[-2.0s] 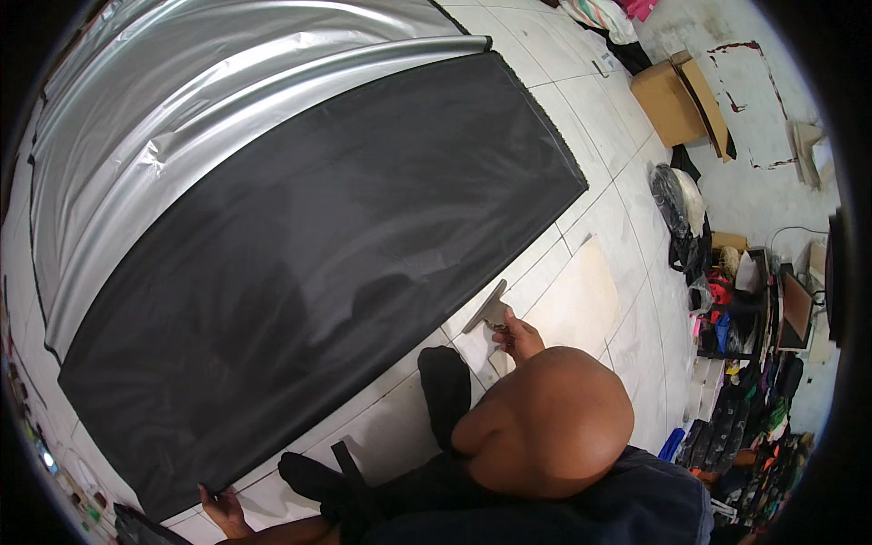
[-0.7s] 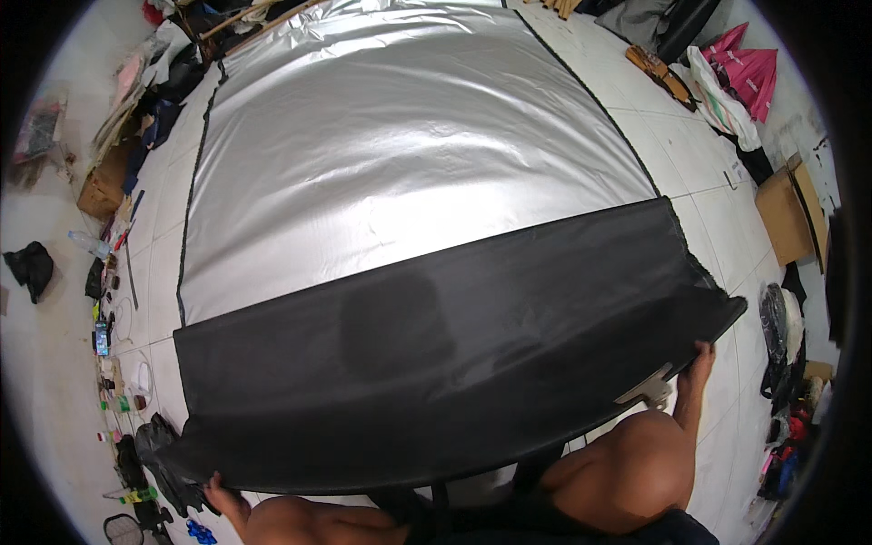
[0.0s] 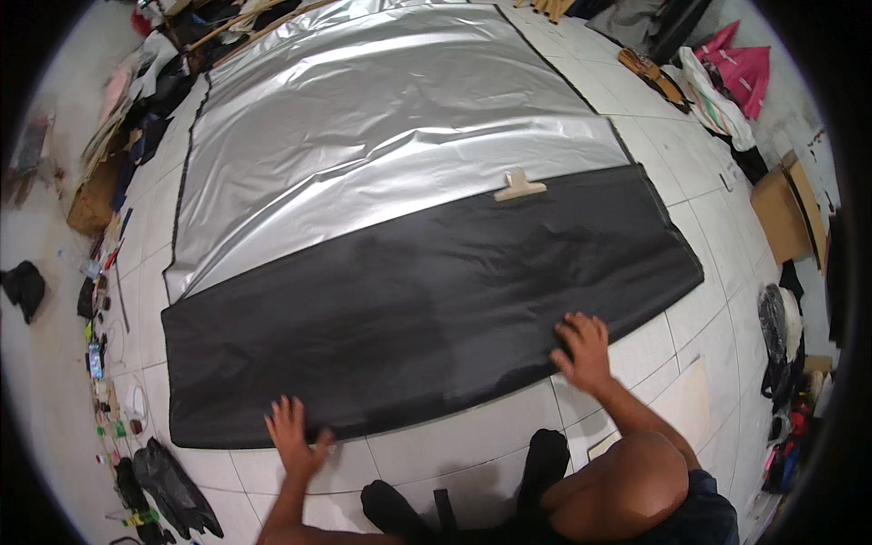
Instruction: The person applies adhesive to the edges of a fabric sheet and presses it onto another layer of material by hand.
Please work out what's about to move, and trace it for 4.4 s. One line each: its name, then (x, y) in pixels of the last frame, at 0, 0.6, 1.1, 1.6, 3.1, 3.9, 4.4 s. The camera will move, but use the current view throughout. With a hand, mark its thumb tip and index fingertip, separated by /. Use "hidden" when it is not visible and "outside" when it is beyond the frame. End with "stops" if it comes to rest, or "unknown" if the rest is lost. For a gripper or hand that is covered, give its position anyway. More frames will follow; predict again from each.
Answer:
black and silver fabric sheet: (402, 252) (429, 196) (407, 200) (362, 217) (382, 251) (479, 236) (456, 233)
large metal bulldog clip: (519, 187) (519, 187) (519, 187) (519, 187) (519, 187) (519, 187) (558, 168)
left hand: (320, 425)/(286, 395) (328, 403)/(305, 377) (295, 420)/(268, 411) (251, 409)/(256, 405) (181, 455)/(183, 462) (332, 446)/(297, 427) (286, 470)/(282, 464)
right hand: (554, 352)/(560, 322) (518, 341)/(527, 307) (551, 354)/(566, 329) (609, 309)/(602, 310) (605, 369)/(620, 348) (633, 327)/(650, 315) (527, 198)/(534, 176)

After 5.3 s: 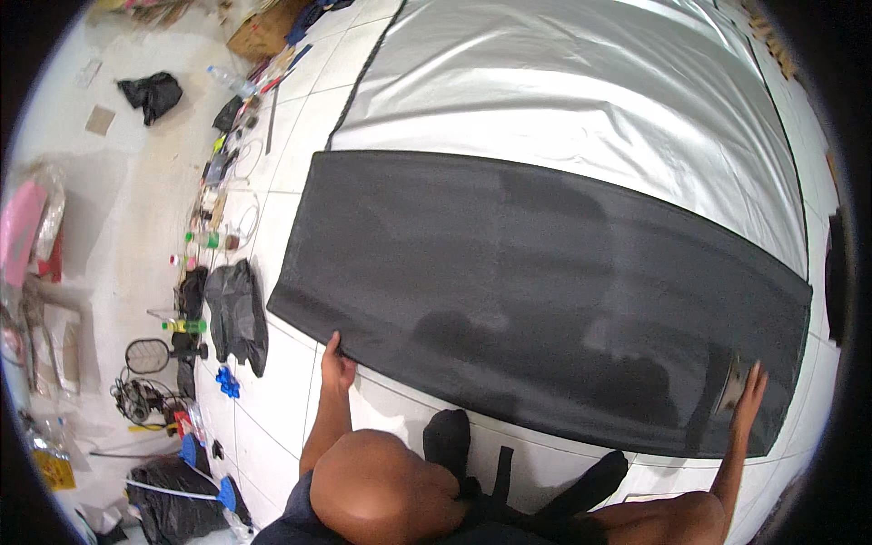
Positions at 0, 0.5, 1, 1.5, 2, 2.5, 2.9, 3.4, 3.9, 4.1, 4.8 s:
black and silver fabric sheet: (559, 218) (592, 226) (609, 230) (554, 201) (529, 182) (525, 185) (541, 185) (573, 206) (605, 213) (604, 250) (606, 184)
large metal bulldog clip: (730, 387) (667, 485) (664, 456) (680, 442) (699, 419) (702, 420) (705, 429) (683, 456) (680, 452) (706, 494) (727, 188)
left hand: (339, 334)/(347, 329) (336, 318)/(348, 313) (319, 315)/(330, 312) (317, 311)/(324, 307) (296, 308)/(287, 306) (297, 307)/(292, 312) (302, 299)/(301, 314) (323, 323)/(338, 319) (335, 334)/(341, 329) (297, 338)/(288, 328) (449, 333)/(432, 291)
right hand: (753, 372)/(764, 365) (676, 497)/(667, 494) (663, 474)/(655, 475) (682, 457)/(679, 455) (682, 437)/(702, 409) (684, 430)/(702, 407) (686, 433)/(703, 415) (701, 442)/(705, 441) (719, 450)/(721, 448) (750, 476)/(761, 468) (656, 392)/(682, 366)

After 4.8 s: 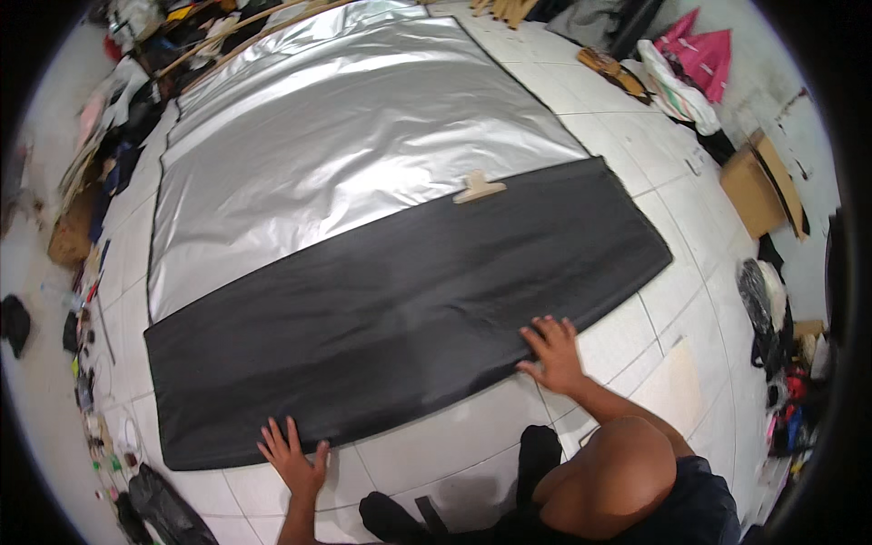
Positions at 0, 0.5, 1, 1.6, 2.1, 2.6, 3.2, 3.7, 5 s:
black and silver fabric sheet: (375, 245) (386, 198) (393, 209) (333, 258) (393, 234) (494, 198) stops
large metal bulldog clip: (478, 188) (478, 188) (478, 188) (478, 188) (478, 188) (478, 188) (478, 188) (478, 188) (473, 151)
cream paper template: (668, 392) (668, 392) (668, 392) (668, 392) (668, 392) (684, 403) (681, 421) (712, 394) hidden
left hand: (323, 445)/(287, 421) (313, 402)/(283, 382) (281, 432)/(249, 426) (249, 449)/(251, 444) (208, 464)/(221, 459) (243, 440)/(214, 435) (386, 339)/(363, 304) (433, 371)/(398, 312) (450, 364)/(422, 309)
right hand: (522, 365)/(525, 330) (482, 329)/(487, 294) (521, 341)/(538, 318) (592, 317)/(585, 316) (619, 376)/(632, 366) (644, 417)/(663, 410) (638, 434)/(656, 426) (716, 356)/(718, 355) (470, 128)/(461, 134)

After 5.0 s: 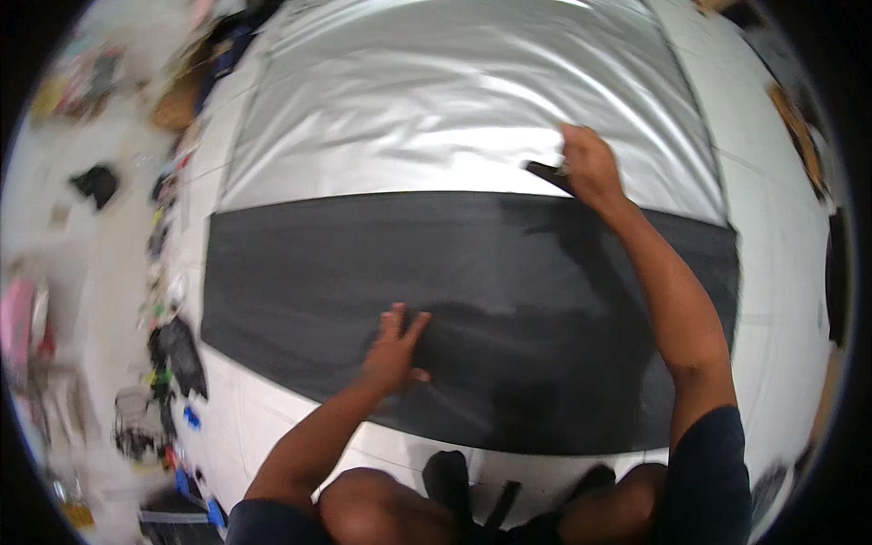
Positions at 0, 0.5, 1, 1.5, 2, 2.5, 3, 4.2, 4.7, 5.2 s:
black and silver fabric sheet: (470, 225) (470, 225) (623, 261) (623, 252) (615, 244) (610, 242) (601, 250) (381, 301) stops
large metal bulldog clip: (550, 172) (637, 484) (639, 492) (639, 492) (639, 492) (639, 492) (639, 492) (504, 298) (485, 332) (355, 420)
left hand: (423, 377)/(426, 314) (340, 375)/(316, 370) (390, 364)/(361, 349) (389, 361)/(358, 342) (377, 369)/(345, 350) (361, 379)/(328, 362) (368, 391)/(356, 375) (501, 402)/(517, 359) (451, 395)/(457, 370) (345, 433)/(356, 434)
right hand: (566, 133)/(557, 134) (644, 473)/(651, 477) (700, 381)/(711, 363) (714, 364)/(714, 362) (711, 359)/(711, 360) (715, 358)/(710, 363) (700, 437)/(706, 433) (494, 400)/(504, 350) (494, 417)/(503, 377) (619, 372)/(621, 359)

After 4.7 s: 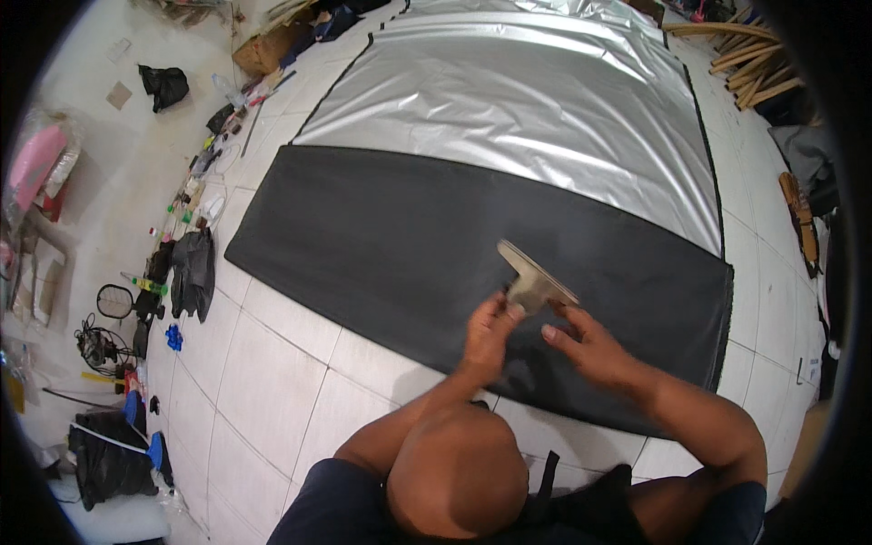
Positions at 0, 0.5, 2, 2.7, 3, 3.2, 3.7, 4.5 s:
black and silver fabric sheet: (497, 198) (497, 198) (720, 312) (717, 299) (716, 303) (709, 294) (724, 301) (719, 296)
large metal bulldog clip: (534, 281) (369, 362) hidden hidden hidden hidden hidden hidden
left hand: (514, 308)/(518, 292) (353, 373)/(363, 378) (636, 428)/(655, 399) (699, 361)/(691, 333) (695, 359)/(704, 342) (684, 356)/(684, 359) (701, 366)/(685, 371) (692, 363)/(681, 369)
right hand: (550, 329)/(552, 309) (638, 330)/(639, 324) (674, 423)/(671, 433) (672, 406)/(683, 391) (693, 384)/(705, 383) (687, 380)/(696, 377) (697, 385)/(689, 388) (695, 380)/(694, 380)

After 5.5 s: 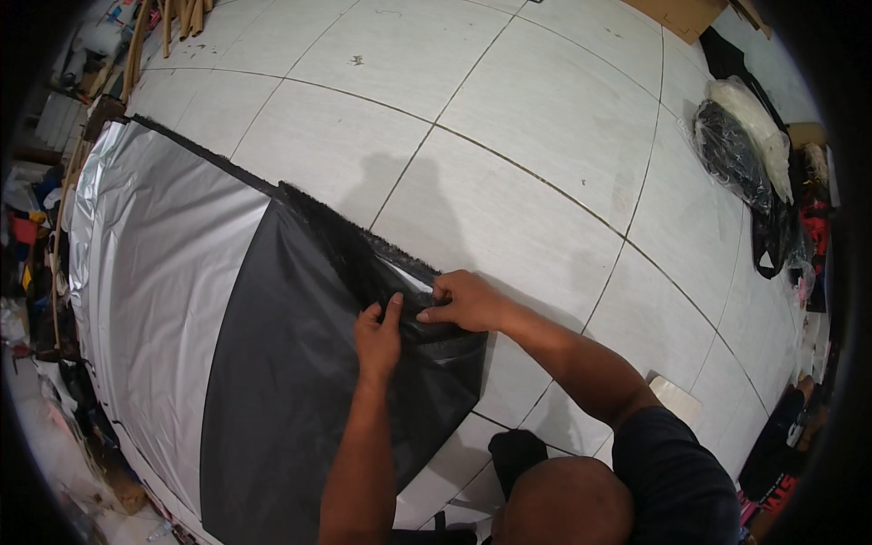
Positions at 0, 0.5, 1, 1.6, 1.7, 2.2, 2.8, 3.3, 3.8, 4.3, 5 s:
right hand: (424, 315)/(443, 307) (420, 317)/(428, 306) (439, 298)/(457, 292) (424, 313)/(445, 307) (430, 304)/(450, 300) (421, 319)/(435, 312) (422, 311)/(434, 304) (431, 306)/(452, 300) (421, 324)/(435, 316) (443, 290)/(452, 279) (438, 303)/(457, 294)

